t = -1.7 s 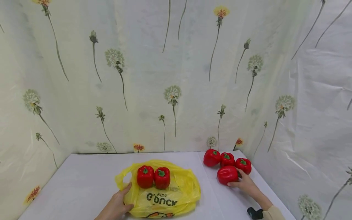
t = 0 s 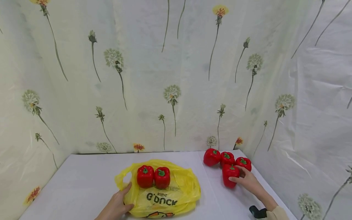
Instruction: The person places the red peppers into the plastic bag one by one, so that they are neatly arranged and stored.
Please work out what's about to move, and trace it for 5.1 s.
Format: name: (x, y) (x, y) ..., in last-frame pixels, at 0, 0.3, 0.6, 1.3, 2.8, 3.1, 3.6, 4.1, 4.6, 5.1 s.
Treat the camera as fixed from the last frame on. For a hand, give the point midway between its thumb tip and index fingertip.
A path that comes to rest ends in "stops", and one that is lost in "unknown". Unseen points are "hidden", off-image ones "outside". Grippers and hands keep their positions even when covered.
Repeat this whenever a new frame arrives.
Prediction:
red bell pepper: (230, 176) (230, 176) (229, 175) (226, 171) (195, 165) (189, 167) (183, 171) (180, 174) (179, 176) (179, 177)
right hand: (236, 169) (236, 169) (235, 168) (231, 165) (203, 159) (196, 161) (190, 165) (188, 168) (187, 170) (187, 170)

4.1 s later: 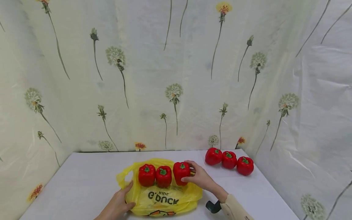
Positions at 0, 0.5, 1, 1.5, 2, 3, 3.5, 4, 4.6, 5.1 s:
right hand: (189, 167) (188, 169) (188, 170) (189, 169) (192, 167) (197, 165) (200, 165) (204, 164) (212, 161) (221, 157)

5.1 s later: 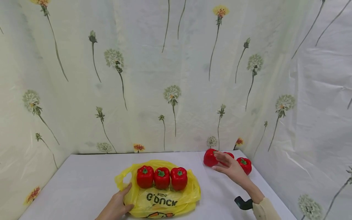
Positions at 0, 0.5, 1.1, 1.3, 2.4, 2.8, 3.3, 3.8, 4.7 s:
right hand: (219, 158) (228, 155) (243, 151) (247, 150) (252, 157) (252, 158) (250, 160) (249, 160) (252, 163)

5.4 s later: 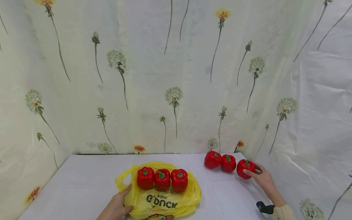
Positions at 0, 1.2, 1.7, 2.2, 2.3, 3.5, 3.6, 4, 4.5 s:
red bell pepper: (246, 169) (233, 165) (227, 164) (216, 164) (214, 165) (172, 176) (169, 178) (159, 183) (149, 191)
right hand: (254, 163) (241, 159) (233, 158) (224, 159) (221, 159) (180, 169) (177, 171) (168, 175) (159, 183)

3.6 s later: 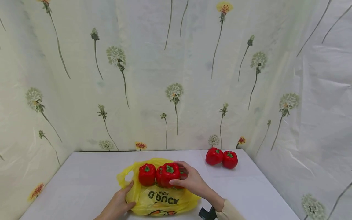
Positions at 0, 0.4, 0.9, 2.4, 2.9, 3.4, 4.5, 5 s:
red bell pepper: (171, 175) (161, 180) (151, 188) (146, 194) stops
right hand: (179, 168) (170, 172) (160, 180) (156, 189) (161, 190) (170, 187) (202, 165) (218, 158)

